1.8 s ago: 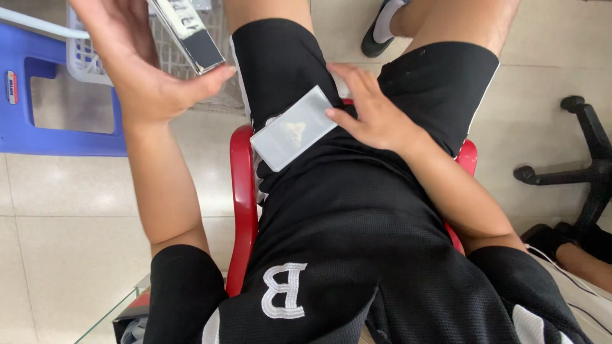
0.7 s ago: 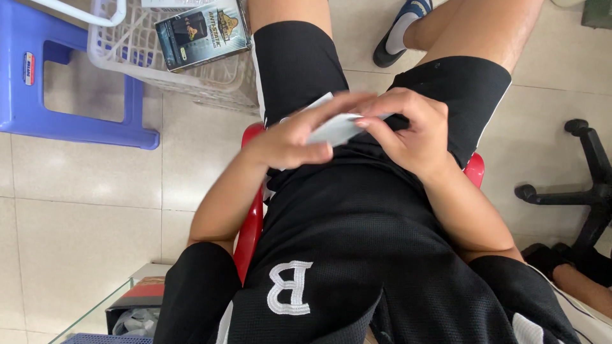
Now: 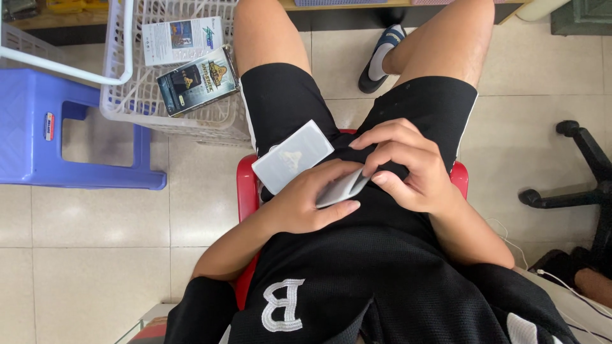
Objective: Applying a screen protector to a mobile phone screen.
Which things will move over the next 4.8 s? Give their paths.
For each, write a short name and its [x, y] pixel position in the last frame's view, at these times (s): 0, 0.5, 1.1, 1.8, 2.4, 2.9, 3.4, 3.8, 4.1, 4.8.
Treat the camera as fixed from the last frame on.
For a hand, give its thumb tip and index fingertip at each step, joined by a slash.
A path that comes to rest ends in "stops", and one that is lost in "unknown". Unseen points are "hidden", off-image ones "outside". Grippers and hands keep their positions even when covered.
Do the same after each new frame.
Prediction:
White protective sleeve: [341, 188] [342, 181] [342, 171] [328, 154] [293, 122] [311, 130] [317, 135] [324, 152] [338, 155] [344, 153]
Black Super Glass screen protector: hidden hidden [362, 159] [352, 164] [321, 134] [332, 150] [340, 155] [373, 150] [447, 136] [408, 134]
left hand: [356, 207]/[361, 170] [353, 194]/[359, 169] [351, 186]/[365, 169] [324, 162]/[372, 148] [292, 127]/[329, 129] [311, 133]/[347, 147] [322, 145]/[350, 161] [333, 154]/[337, 148] stops
right hand: [363, 176]/[370, 165] [367, 179]/[362, 170] [379, 149]/[374, 146] [381, 119]/[374, 121] [320, 222]/[300, 183] [353, 187]/[328, 139] [359, 142]/[353, 110] [368, 151]/[367, 133] [488, 132]/[513, 120] [440, 133]/[469, 132]

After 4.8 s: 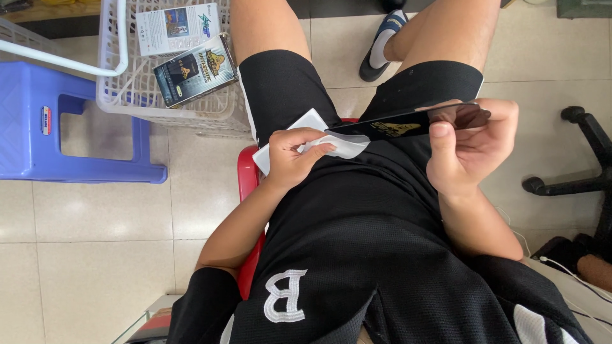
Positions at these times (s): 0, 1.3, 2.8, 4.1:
Antistatic screen protector box: [195, 72] [195, 72] [199, 49] [306, 100]
White protective sleeve: [340, 144] [340, 157] [339, 163] [327, 162]
Black Super Glass screen protector: [406, 123] [371, 143] hidden hidden
left hand: [331, 145]/[329, 141] [335, 155]/[335, 146] [214, 76]/[180, 30] [316, 124]/[298, 61]
right hand: [439, 121]/[470, 120] [368, 144]/[394, 120] [353, 151]/[351, 146] [337, 157]/[339, 148]

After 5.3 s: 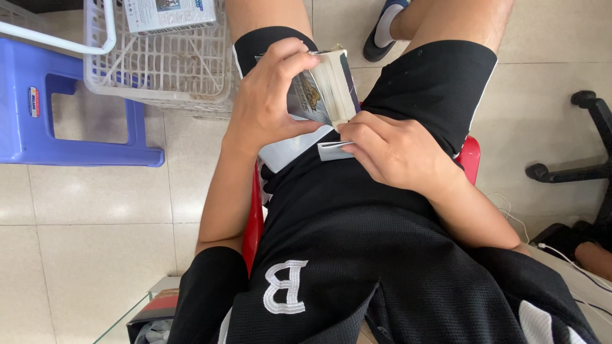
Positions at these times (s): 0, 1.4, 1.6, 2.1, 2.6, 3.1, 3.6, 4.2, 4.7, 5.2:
Antistatic screen protector box: [316, 91] [306, 83] [309, 78] [279, 61] [192, 58] [183, 70] stops
White protective sleeve: [335, 150] [370, 73] [378, 71] hidden hidden hidden hidden hidden hidden hidden
White protective sleeve: [290, 150] [290, 150] [290, 150] [290, 150] [289, 132] [301, 121] [333, 159] [335, 155] [324, 153] [268, 94]
Black Super Glass screen protector: hidden hidden hidden hidden hidden hidden [348, 150] [395, 135] [359, 159] [313, 112]
left hand: [329, 118]/[312, 60] [337, 113]/[317, 59] [336, 107]/[309, 48] [307, 97]/[260, 30] [216, 71]/[182, 16] [286, 123]/[288, 59] [339, 177]/[360, 156] [344, 175]/[369, 147] [322, 163]/[385, 137] [280, 101]/[331, 97]
right hand: [345, 146]/[344, 128] [423, 72]/[454, 78] [433, 56]/[458, 64] [357, 90]/[357, 57] [318, 123]/[323, 114] [338, 97]/[340, 83] [360, 156]/[363, 152] [422, 125]/[435, 116] [381, 108]/[386, 109] [319, 206]/[295, 173]

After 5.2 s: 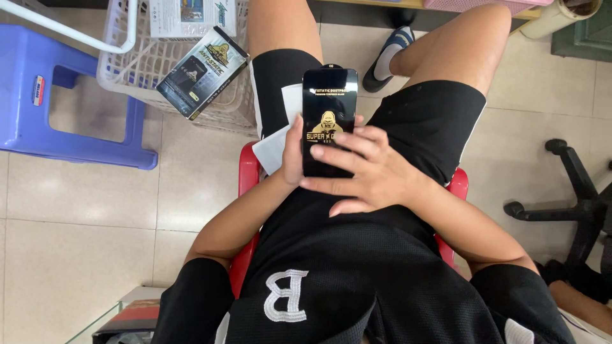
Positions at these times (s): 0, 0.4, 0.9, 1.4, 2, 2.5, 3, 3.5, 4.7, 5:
White protective sleeve: [293, 103] [296, 105] [322, 121] [341, 143] [354, 147] [356, 153] [351, 151] [351, 145] [343, 137] [363, 140]
Black Super Glass screen protector: [329, 124] [333, 124] [349, 147] [379, 144] [460, 133] [429, 136] [408, 132] [396, 123] hidden hidden
left hand: [297, 112]/[345, 113] [297, 119]/[338, 120] [322, 132]/[368, 141] [338, 153]/[365, 136] [345, 143]/[343, 136] [347, 149]/[346, 140] [345, 146]/[344, 138] [347, 148]/[344, 138] [348, 145]/[345, 137] [307, 105]/[301, 74]
right hand: [328, 212]/[309, 179] [331, 214]/[307, 175] [378, 179]/[346, 112] [371, 150]/[368, 123] [496, 138]/[537, 120] [463, 131]/[494, 118] [421, 132]/[461, 109] [410, 123]/[450, 106] [360, 151]/[354, 131] [373, 144]/[373, 110]

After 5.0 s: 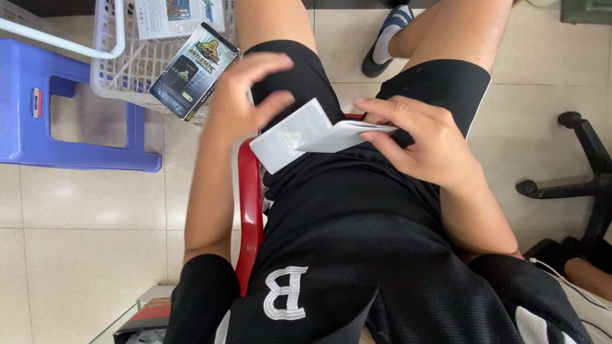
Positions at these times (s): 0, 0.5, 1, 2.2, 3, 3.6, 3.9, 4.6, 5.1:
Antistatic screen protector box: [194, 72] [204, 63] [255, 53] [302, 119] [329, 109] [295, 93] [299, 91] [297, 89] [307, 111]
White protective sleeve: [346, 137] [347, 158] [378, 112] [375, 133] [347, 124] [321, 91] [307, 87] hidden hidden
left hand: [295, 98]/[287, 66] [225, 79]/[203, 25] [279, 83]/[235, 18] [309, 144]/[293, 121] [308, 118]/[291, 111] [303, 115]/[268, 66] [297, 110]/[255, 55] [288, 105]/[267, 74] [298, 123]/[290, 99]
right hand: [362, 138]/[359, 102] [357, 163]/[350, 150] [396, 123]/[414, 101] [394, 140]/[430, 118] [349, 147]/[347, 100] [329, 100]/[340, 91] [330, 107]/[342, 94] [320, 129]/[300, 93] [316, 132]/[313, 103]

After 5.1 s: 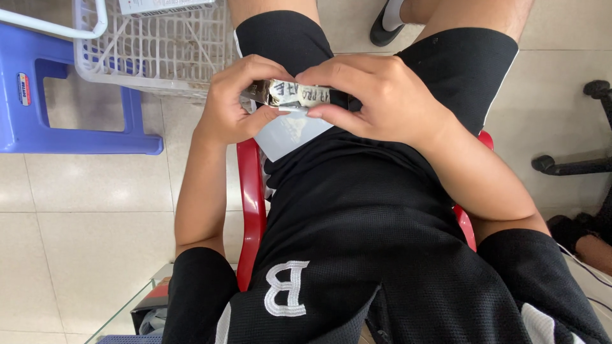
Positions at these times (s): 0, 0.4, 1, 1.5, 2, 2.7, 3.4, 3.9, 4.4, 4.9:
Antistatic screen protector box: [296, 96] [296, 87] [290, 77] [196, 49] [169, 53] stops
White protective sleeve: [292, 132] [292, 132] [292, 132] [290, 127] [291, 133] [317, 173] [288, 128] [290, 112] [276, 102] [282, 110]
Black Super Glass screen protector: hidden hidden hidden hidden hidden hidden [377, 136] [321, 142] [308, 122] [314, 134]
left hand: [291, 107]/[281, 80] [292, 101]/[282, 76] [280, 91]/[266, 57] [187, 26]/[180, 11] [257, 113]/[284, 70] [334, 177]/[351, 147] [290, 126]/[330, 105] [292, 134]/[347, 133] [275, 111]/[316, 106] [286, 114]/[341, 119]
right hand: [309, 119]/[305, 86] [327, 86]/[308, 93] [317, 132]/[306, 85] [321, 119]/[323, 109] [326, 108]/[327, 96] [341, 170]/[336, 154] [495, 99]/[482, 85] [332, 130]/[322, 85] [322, 200]/[289, 166] [338, 117]/[302, 68]

